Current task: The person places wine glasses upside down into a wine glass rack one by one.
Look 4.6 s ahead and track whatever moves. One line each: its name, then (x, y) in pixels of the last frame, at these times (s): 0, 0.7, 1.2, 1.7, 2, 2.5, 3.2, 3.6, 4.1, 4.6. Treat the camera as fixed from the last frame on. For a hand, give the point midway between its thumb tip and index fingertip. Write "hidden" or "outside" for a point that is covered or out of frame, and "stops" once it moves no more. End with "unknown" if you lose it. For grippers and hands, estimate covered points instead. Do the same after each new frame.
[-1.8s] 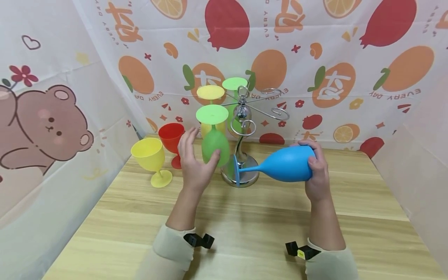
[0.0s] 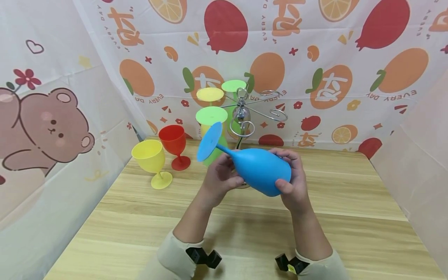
blue plastic wine glass: (257, 168) (252, 168) (252, 165) (255, 158) (256, 156) (257, 152) (254, 150) (250, 149) (248, 151) (246, 153)
left hand: (232, 164) (227, 159) (227, 157) (232, 160) (236, 159) (236, 156) (233, 153) (230, 152) stops
right hand: (267, 165) (252, 171) (251, 167) (256, 166) (257, 163) (258, 159) (255, 158) (252, 157) (250, 158) (248, 160)

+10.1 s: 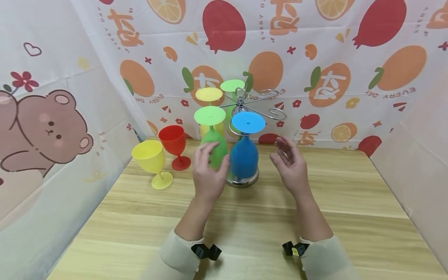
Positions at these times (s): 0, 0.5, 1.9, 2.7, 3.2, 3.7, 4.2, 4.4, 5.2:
blue plastic wine glass: (244, 153) (244, 153) (244, 153) (244, 153) (244, 153) (244, 153) (224, 158) (224, 156) (224, 151)
chrome wine glass rack: (238, 135) (238, 135) (239, 137) (243, 140) (248, 137) stops
left hand: (211, 149) (202, 143) (197, 144) (196, 145) (196, 143) (198, 142) (214, 149) stops
right hand: (265, 145) (272, 118) (266, 124) (262, 132) (256, 134) (248, 140) (242, 140) stops

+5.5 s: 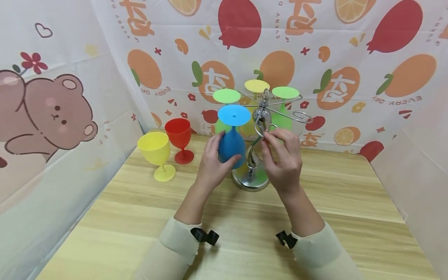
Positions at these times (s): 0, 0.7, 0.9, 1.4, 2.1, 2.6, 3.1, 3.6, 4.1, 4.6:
yellow plastic wine glass: (155, 152) (155, 152) (155, 152) (159, 151) (158, 164) (194, 190) (231, 196) (259, 194) (271, 186) (282, 181)
left hand: (220, 143) (185, 137) (166, 133) (154, 138) (152, 147) (178, 166) (208, 175) (234, 174) (246, 170) (253, 165)
right hand: (252, 137) (254, 138) (255, 138) (255, 139) (258, 139) (265, 141) (274, 151) (258, 179) (254, 184) (267, 179)

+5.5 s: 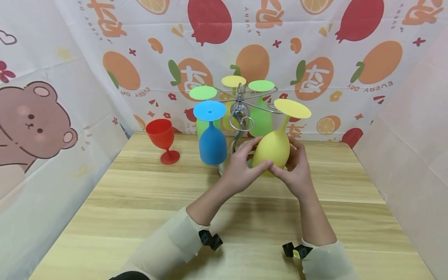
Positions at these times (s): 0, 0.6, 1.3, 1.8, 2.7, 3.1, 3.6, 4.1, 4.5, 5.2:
yellow plastic wine glass: (274, 149) (281, 135) (274, 131) (268, 130) (266, 134) (269, 135) (273, 135) (269, 135) stops
left hand: (256, 149) (263, 134) (258, 129) (252, 129) (250, 134) (254, 136) (255, 135) (252, 135) stops
right hand: (267, 152) (275, 138) (267, 132) (261, 132) (260, 137) (263, 140) (265, 139) (263, 139) stops

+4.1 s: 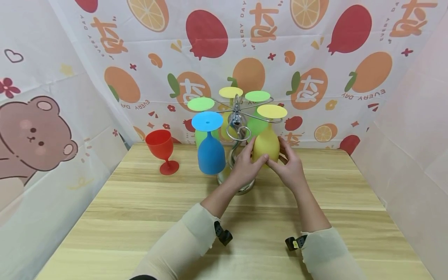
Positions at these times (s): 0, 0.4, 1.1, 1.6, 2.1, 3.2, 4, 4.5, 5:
left hand: (250, 144) (248, 144) (247, 145) (246, 146) (247, 148) (247, 150) (247, 151) (245, 150) (242, 162)

